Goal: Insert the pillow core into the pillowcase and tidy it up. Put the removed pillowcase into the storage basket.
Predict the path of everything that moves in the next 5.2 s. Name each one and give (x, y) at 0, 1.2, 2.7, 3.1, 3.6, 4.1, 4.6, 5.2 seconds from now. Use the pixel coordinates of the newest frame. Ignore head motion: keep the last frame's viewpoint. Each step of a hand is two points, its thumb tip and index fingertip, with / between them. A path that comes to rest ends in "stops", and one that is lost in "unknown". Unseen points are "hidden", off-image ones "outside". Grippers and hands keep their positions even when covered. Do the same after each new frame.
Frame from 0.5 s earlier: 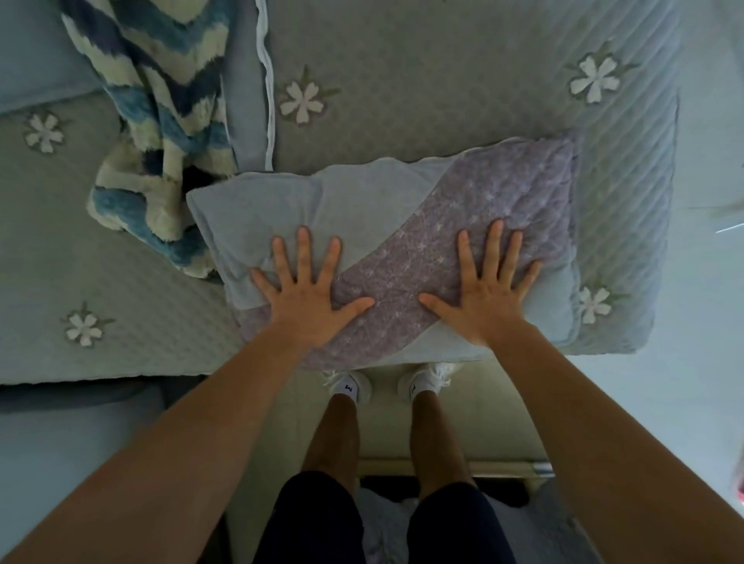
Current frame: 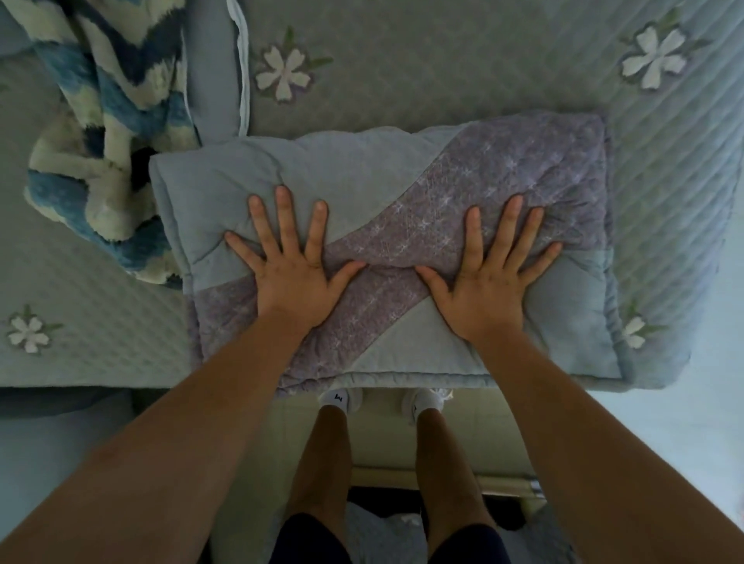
purple and gray pillow: (395, 256) (162, 270) outside stops
blue and cream zigzag pillowcase: (122, 128) (122, 128) (122, 128) (129, 76) (202, 122) (167, 136) outside hidden
left hand: (361, 262)/(317, 199) outside outside (131, 75)/(100, 28) (189, 152)/(174, 118) (180, 192)/(129, 131) outside unknown
right hand: (419, 267)/(476, 207) (167, 275)/(147, 200) (64, 81)/(73, 3) (124, 20)/outside (256, 159)/(280, 156) (242, 147)/(184, 72) outside unknown

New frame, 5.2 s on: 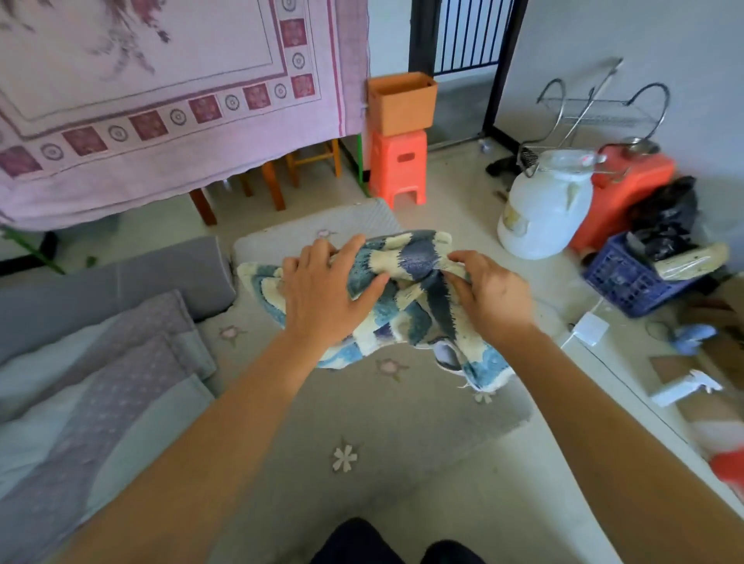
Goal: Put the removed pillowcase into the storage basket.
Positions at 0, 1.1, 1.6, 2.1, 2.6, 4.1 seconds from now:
blue and cream zigzag pillowcase: (401, 297) (634, 183) (591, 128) (504, 78) (473, 42) (398, 83)
left hand: (382, 273)/(357, 236) (617, 175)/(591, 166) (573, 128)/(550, 122) (492, 76)/(475, 73) (465, 34)/(451, 32) (394, 87)/(392, 95)
right hand: (450, 271)/(454, 257) (656, 170)/(657, 159) (600, 117)/(588, 112) (514, 72)/(506, 67) (480, 35)/(474, 33) (409, 95)/(408, 96)

